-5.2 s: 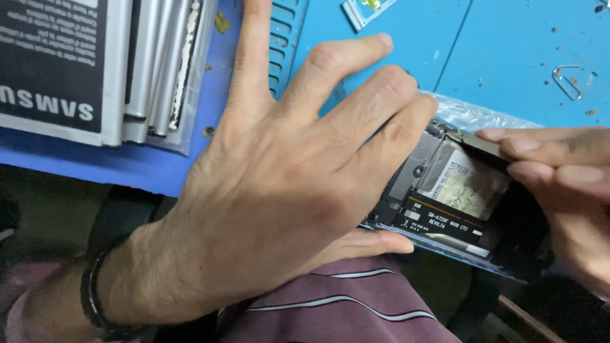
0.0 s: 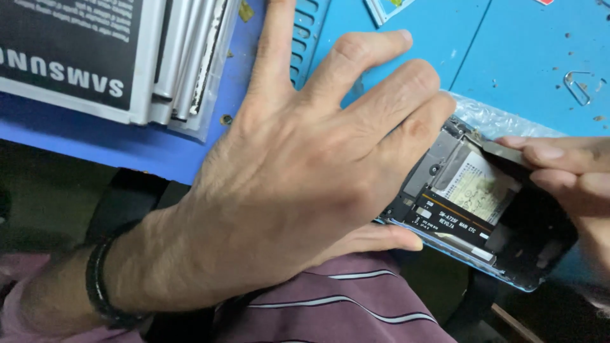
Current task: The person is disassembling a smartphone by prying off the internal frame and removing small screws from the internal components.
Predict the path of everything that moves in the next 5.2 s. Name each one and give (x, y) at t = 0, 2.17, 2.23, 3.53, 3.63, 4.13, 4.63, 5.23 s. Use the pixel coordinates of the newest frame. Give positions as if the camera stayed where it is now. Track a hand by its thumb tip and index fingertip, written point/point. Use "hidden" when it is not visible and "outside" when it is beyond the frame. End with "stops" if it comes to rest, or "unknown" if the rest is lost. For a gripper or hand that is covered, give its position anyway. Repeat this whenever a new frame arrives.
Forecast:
opened smartphone: (477, 202) (491, 209) (493, 210) (531, 225) (534, 225) (537, 228) (541, 224) (520, 217)
double-ended metal pry tool: (558, 171) hidden (588, 100) (589, 139) (576, 141) (500, 144) outside (605, 142)
left hand: (409, 251)/(415, 102) (411, 248)/(434, 105) (415, 248)/(441, 104) (450, 265)/(460, 98) (451, 264)/(455, 103) (457, 268)/(469, 104) (463, 267)/(465, 99) (446, 264)/(451, 88)

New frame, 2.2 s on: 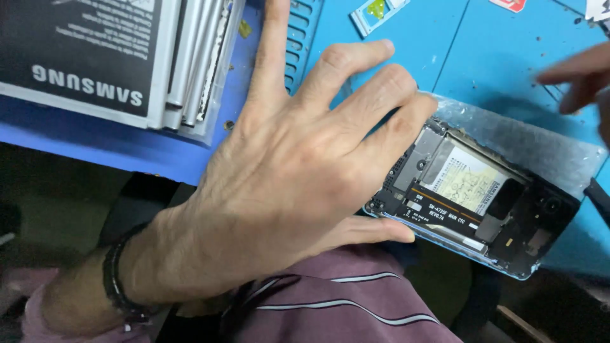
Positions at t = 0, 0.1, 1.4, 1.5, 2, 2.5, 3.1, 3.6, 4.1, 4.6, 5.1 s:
opened smartphone: (472, 197) (474, 197) (509, 209) (512, 210) (514, 212) (518, 208) (498, 202) (478, 196) (468, 194) stops
double-ended metal pry tool: hidden (560, 95) (561, 130) (548, 132) (483, 139) (608, 90) (583, 134) (538, 158) (533, 157) (520, 146) (524, 147)
left hand: (404, 239)/(413, 103) (407, 240)/(420, 102) (438, 251)/(437, 97) (439, 250)/(432, 101) (444, 253)/(445, 102) (449, 252)/(442, 97) (434, 250)/(428, 88) (408, 248)/(407, 94) (404, 243)/(404, 99) (401, 243)/(396, 98) (405, 238)/(398, 97)

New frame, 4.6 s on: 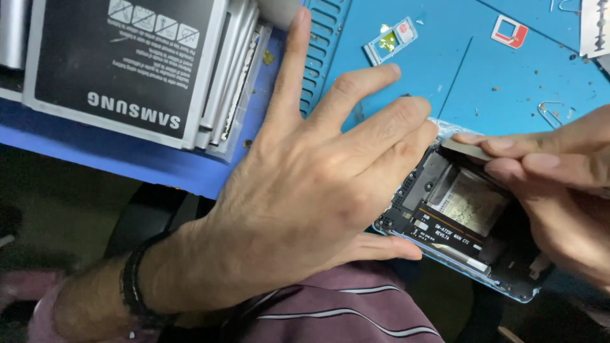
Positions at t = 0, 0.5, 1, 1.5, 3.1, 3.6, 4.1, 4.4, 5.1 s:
opened smartphone: (478, 213) (482, 214) (480, 213) (482, 213) (482, 222) (483, 225) (489, 224) (488, 224) (495, 225)
double-ended metal pry tool: (529, 170) (533, 172) (536, 174) (539, 177) hidden (517, 166) (515, 141) (523, 124) (565, 150)
left hand: (415, 262)/(417, 124) (419, 257)/(419, 123) (420, 257)/(416, 124) (419, 258)/(418, 124) (418, 262)/(425, 125) (423, 262)/(429, 123) (422, 265)/(433, 125) (419, 264)/(431, 126) (422, 270)/(441, 126)
right hand: (503, 154)/(502, 156) (511, 162)/(494, 157) (510, 168)/(495, 155) (514, 169)/(502, 159) (588, 147)/(545, 131) (486, 141)/(474, 134) (478, 129)/(487, 119) (490, 124)/(487, 133) (567, 123)/(577, 106)

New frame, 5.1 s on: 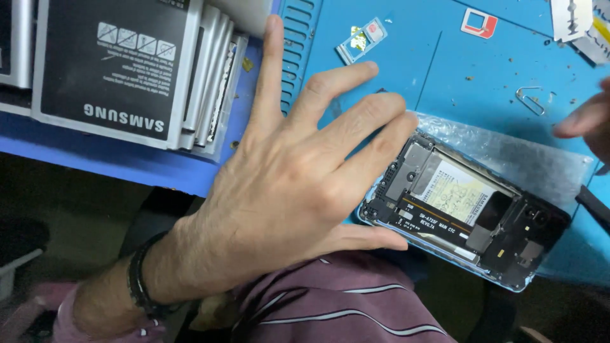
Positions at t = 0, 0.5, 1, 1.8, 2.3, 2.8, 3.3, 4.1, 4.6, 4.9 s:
opened smartphone: (464, 207) (500, 211) (489, 212) (487, 212) (489, 212) (484, 210) (485, 210) (483, 209) stops
double-ended metal pry tool: (546, 133) (574, 145) (537, 174) (543, 164) (545, 171) (547, 171) (549, 171) (548, 169) (550, 174) (543, 168)
left hand: (404, 256)/(405, 116) (449, 270)/(432, 126) (408, 259)/(434, 124) (410, 258)/(434, 128) (411, 258)/(437, 126) (412, 252)/(431, 125) (414, 251)/(430, 123) stops
right hand: (554, 108)/(564, 90) (566, 144)/(542, 127) (522, 177)/(502, 166) (520, 162)/(500, 163) (530, 191)/(509, 162) (541, 187)/(533, 168) (525, 166)/(525, 167) (531, 174)/(548, 164) (548, 192)/(556, 173) (537, 181)/(526, 170)

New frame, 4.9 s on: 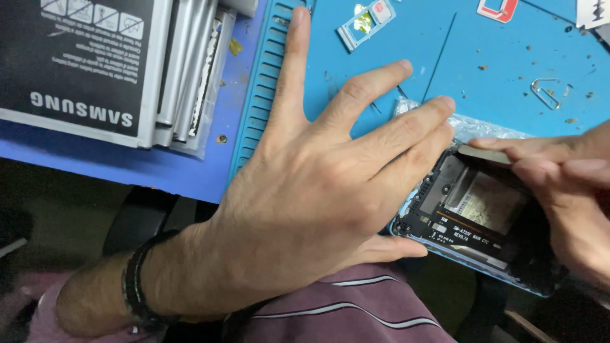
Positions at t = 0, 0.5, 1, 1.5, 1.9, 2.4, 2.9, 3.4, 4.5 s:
opened smartphone: (496, 215) (500, 215) (501, 221) (508, 221) (515, 221) (520, 220) (512, 216) (506, 217) (503, 216)
double-ended metal pry tool: (553, 167) (557, 158) outside (532, 134) (561, 109) (605, 86) (569, 121) (553, 131) (542, 150)
left hand: (417, 252)/(442, 119) (419, 253)/(449, 117) (419, 257)/(449, 122) (420, 257)/(450, 130) (424, 258)/(457, 127) (426, 260)/(457, 125) (419, 264)/(449, 122) stops
right hand: (545, 180)/(535, 169) (531, 159)/(520, 144) (523, 137)/(499, 108) (477, 124)/(486, 134) (528, 103)/(531, 115) (522, 106)/(548, 77) (569, 120)/(528, 113) (542, 128)/(523, 129) (506, 157)/(500, 139)

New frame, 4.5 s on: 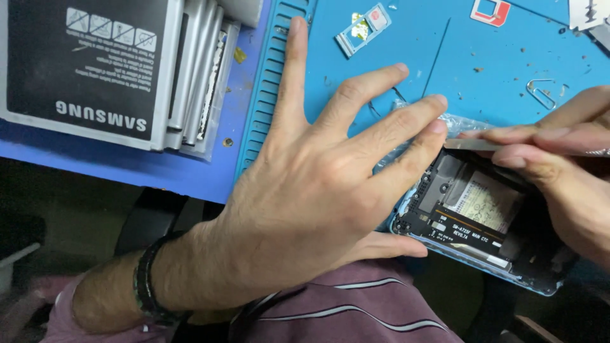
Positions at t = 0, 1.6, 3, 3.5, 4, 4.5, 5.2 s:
opened smartphone: (496, 213) (499, 225) (497, 227) (500, 229) (501, 231) (559, 254) (504, 253)
double-ended metal pry tool: (539, 150) (603, 102) (506, 158) (507, 128) (536, 66) outside hidden
left hand: (416, 260)/(436, 125) (423, 267)/(433, 124) (420, 259)/(444, 129) (424, 260)/(447, 134) (422, 258)/(448, 131) (519, 322)/(541, 183) outside
right hand: (504, 157)/(497, 140) (559, 115)/(508, 100) (468, 147)/(469, 137) (482, 137)/(472, 136) (512, 89)/(508, 93) (562, 117)/(562, 122) unknown

